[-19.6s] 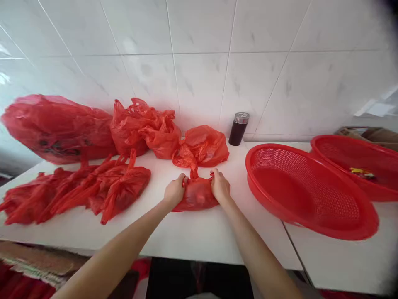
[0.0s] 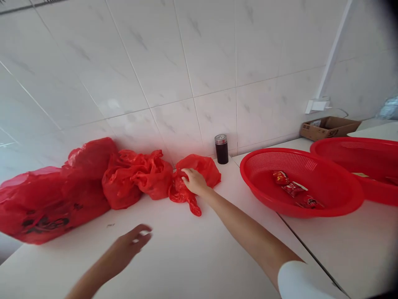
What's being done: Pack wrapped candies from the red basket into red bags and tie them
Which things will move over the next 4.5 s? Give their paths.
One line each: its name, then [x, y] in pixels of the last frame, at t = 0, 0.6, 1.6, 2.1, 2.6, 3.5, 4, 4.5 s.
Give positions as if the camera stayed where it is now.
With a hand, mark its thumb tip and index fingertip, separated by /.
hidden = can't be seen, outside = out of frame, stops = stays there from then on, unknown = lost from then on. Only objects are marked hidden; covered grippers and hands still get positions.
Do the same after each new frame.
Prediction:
small red plastic bag: [184, 193] [193, 207] [203, 229] [196, 233] [206, 254] hidden hidden [251, 260]
handful of wrapped candies: [295, 190] [295, 190] [295, 190] [295, 190] [295, 190] [295, 190] [290, 180] [257, 242]
left hand: [149, 237]/[152, 235] [200, 218]/[195, 210] [179, 228]/[182, 223] [177, 231]/[181, 233] [160, 249]/[164, 230] unknown
right hand: [185, 178]/[183, 171] [197, 185]/[193, 180] [219, 217]/[217, 219] [207, 242]/[201, 251] [265, 219]/[243, 207] [291, 198]/[279, 170] [286, 190]/[272, 178] [275, 294]/[236, 251]

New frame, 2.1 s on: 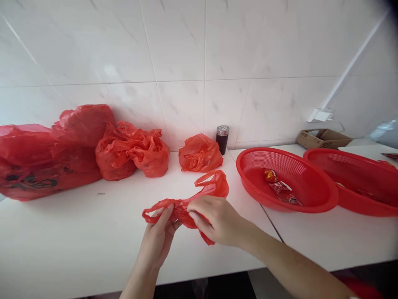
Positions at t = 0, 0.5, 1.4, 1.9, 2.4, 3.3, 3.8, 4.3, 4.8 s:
small red plastic bag: [190, 208] [194, 228] hidden hidden [233, 237] hidden hidden [204, 235] [185, 247]
handful of wrapped candies: [280, 188] [280, 188] [280, 188] [282, 176] [246, 220] hidden hidden [220, 235] [207, 251]
small wrapped candy: hidden hidden [284, 196] [284, 196] [284, 196] [284, 196] [271, 203] [220, 212] hidden
red plastic basket: [285, 179] [285, 179] [285, 179] [285, 179] [285, 179] [277, 179] [259, 185] stops
left hand: [172, 204]/[175, 207] [152, 218]/[157, 203] unknown
right hand: [200, 216]/[193, 223] [256, 204]/[237, 192] [275, 194]/[270, 168] [273, 186]/[263, 174] [252, 262]/[224, 227] [286, 227]/[271, 214] [273, 211]/[266, 202] [216, 218]/[219, 212] [254, 253]/[254, 253]

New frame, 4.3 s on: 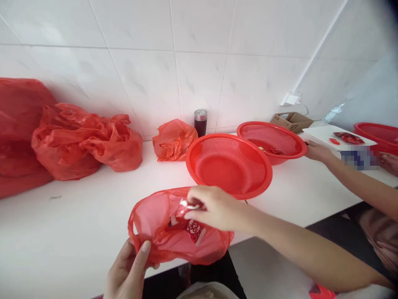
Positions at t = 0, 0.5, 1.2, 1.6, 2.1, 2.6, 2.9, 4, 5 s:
small red plastic bag: [177, 228] [155, 246] [159, 253] [131, 248] [135, 224] [122, 227] [123, 232] [145, 218] [161, 206]
handful of wrapped candies: [191, 228] [174, 249] [142, 272] hidden hidden hidden hidden hidden hidden
left hand: [150, 243]/[149, 244] [87, 243]/[92, 243] [33, 258]/[41, 258] [36, 208]/[54, 178] [141, 167]/[140, 186] [123, 179]/[132, 187] [131, 202]/[137, 204] [96, 228]/[109, 228] [142, 204]/[140, 203]
right hand: [188, 211]/[192, 203] [228, 235]/[229, 235] [204, 199]/[193, 204] [190, 148]/[189, 149] [139, 170]/[125, 156] [134, 197]/[132, 186] [124, 224]/[121, 222] [174, 180]/[175, 189] [174, 185]/[175, 189]

